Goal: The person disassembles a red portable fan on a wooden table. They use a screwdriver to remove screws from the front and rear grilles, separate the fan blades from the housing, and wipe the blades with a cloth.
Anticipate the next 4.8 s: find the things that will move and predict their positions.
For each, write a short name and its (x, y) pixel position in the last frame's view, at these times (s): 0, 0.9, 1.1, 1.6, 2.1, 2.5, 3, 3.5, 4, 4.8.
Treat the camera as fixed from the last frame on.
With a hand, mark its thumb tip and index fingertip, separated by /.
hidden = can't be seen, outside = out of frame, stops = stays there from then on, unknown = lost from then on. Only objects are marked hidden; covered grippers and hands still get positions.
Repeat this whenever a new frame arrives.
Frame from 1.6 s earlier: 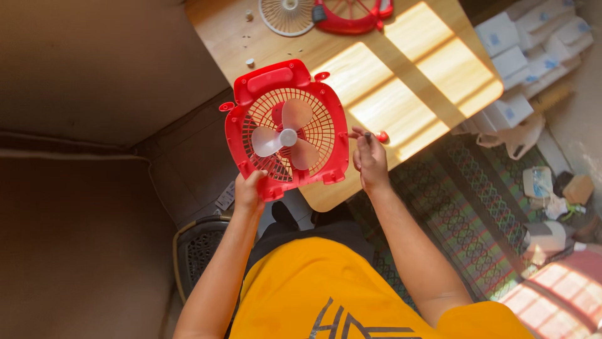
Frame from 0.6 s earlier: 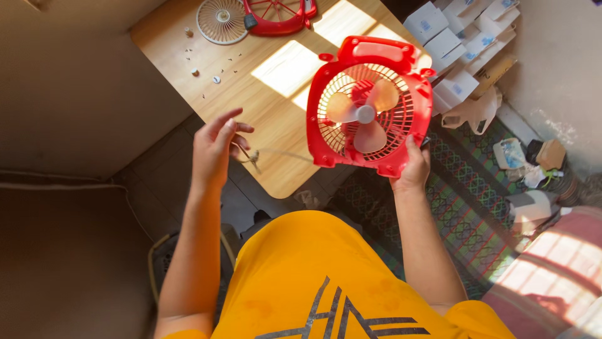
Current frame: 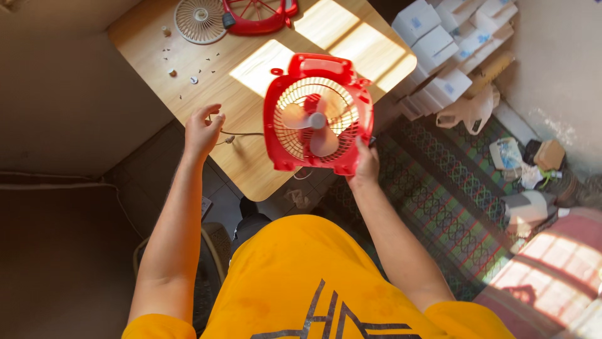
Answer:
red fan housing with blades: (317, 118) (279, 126) (279, 128) (277, 125) (268, 120) (227, 144) stops
small dark-handled screwdriver: (372, 141) (325, 155) (323, 156) (331, 152) (319, 141) (305, 147) (281, 156) stops
left hand: (222, 115)/(219, 105) (237, 129)/(243, 131) (238, 130)/(242, 130) (233, 126)/(238, 122) (231, 123)/(232, 110) (223, 123)/(227, 114) (197, 177)/(206, 158) (251, 307)/(257, 270) outside/(340, 312) (475, 255)/(477, 230)
right hand: (359, 137)/(360, 128) (312, 147)/(312, 141) (311, 148)/(312, 142) (327, 149)/(324, 146) (316, 137)/(316, 134) (302, 130)/(306, 119) (287, 151)/(289, 128) (342, 267)/(334, 219) (449, 337)/(439, 296) (526, 296)/(526, 271)

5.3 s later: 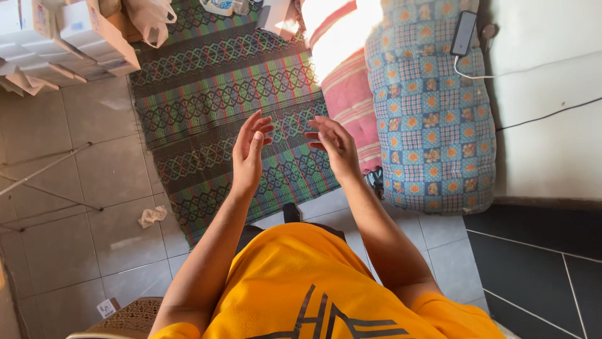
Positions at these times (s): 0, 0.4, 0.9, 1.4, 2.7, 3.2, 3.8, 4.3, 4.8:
crumpled white cloth: (152, 217) (152, 217) (152, 217) (152, 217) (152, 217) (152, 217) (238, 217) (240, 214) (218, 203)
left hand: (261, 133)/(259, 113) (254, 142)/(253, 123) (231, 179)/(230, 163) (245, 228)/(238, 218) (219, 233)/(216, 229) (235, 225)/(233, 223) (253, 231)/(247, 230) (232, 218)/(217, 226) (217, 215)/(213, 212)
right hand: (322, 132)/(317, 118) (316, 137)/(312, 123) (292, 148)/(284, 140) (273, 176)/(265, 173) (231, 211)/(226, 209) (249, 213)/(240, 209) (252, 222)/(241, 219) (241, 208)/(239, 208) (212, 196)/(203, 194)

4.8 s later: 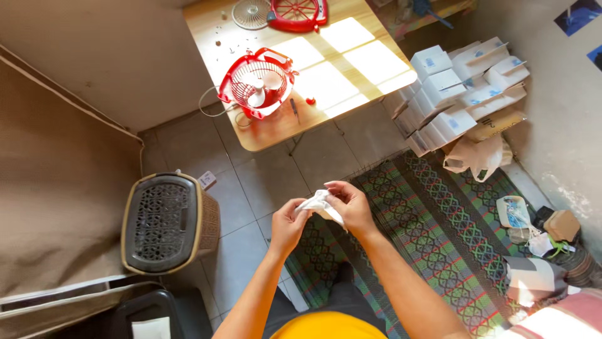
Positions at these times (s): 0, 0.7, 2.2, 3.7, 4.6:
red fan housing with blades: (258, 84) (258, 84) (258, 84) (252, 37) (255, 36)
crumpled white cloth: (321, 206) (302, 186) (313, 131) (280, 111) (293, 114)
left hand: (308, 210)/(310, 203) (251, 178)/(254, 164) (250, 81)/(251, 73) (233, 52)/(224, 38) (245, 57)/(245, 55)
right hand: (327, 198)/(326, 188) (297, 182)/(291, 178) (301, 92)/(304, 86) (259, 78)/(267, 63) (261, 74)/(272, 66)

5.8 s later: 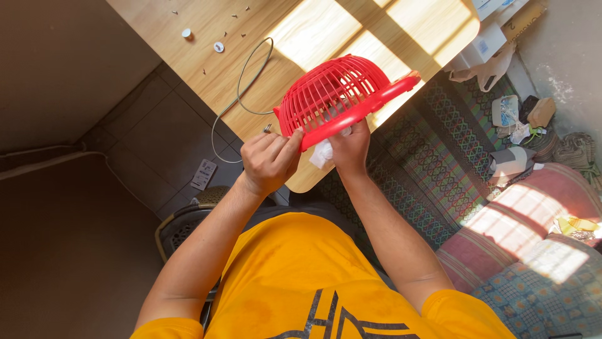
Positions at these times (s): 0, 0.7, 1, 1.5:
red fan housing with blades: (340, 100) (336, 97) (325, 93) (313, 99)
crumpled white cloth: (324, 152) (328, 154) (347, 144) (319, 111)
left hand: (299, 138)/(302, 128) (292, 125)/(291, 116) (274, 107)/(269, 105) (268, 110)/(264, 111)
right hand: (325, 121)/(335, 104) (334, 138)/(327, 137) (340, 122)/(348, 108) (306, 119)/(320, 96)

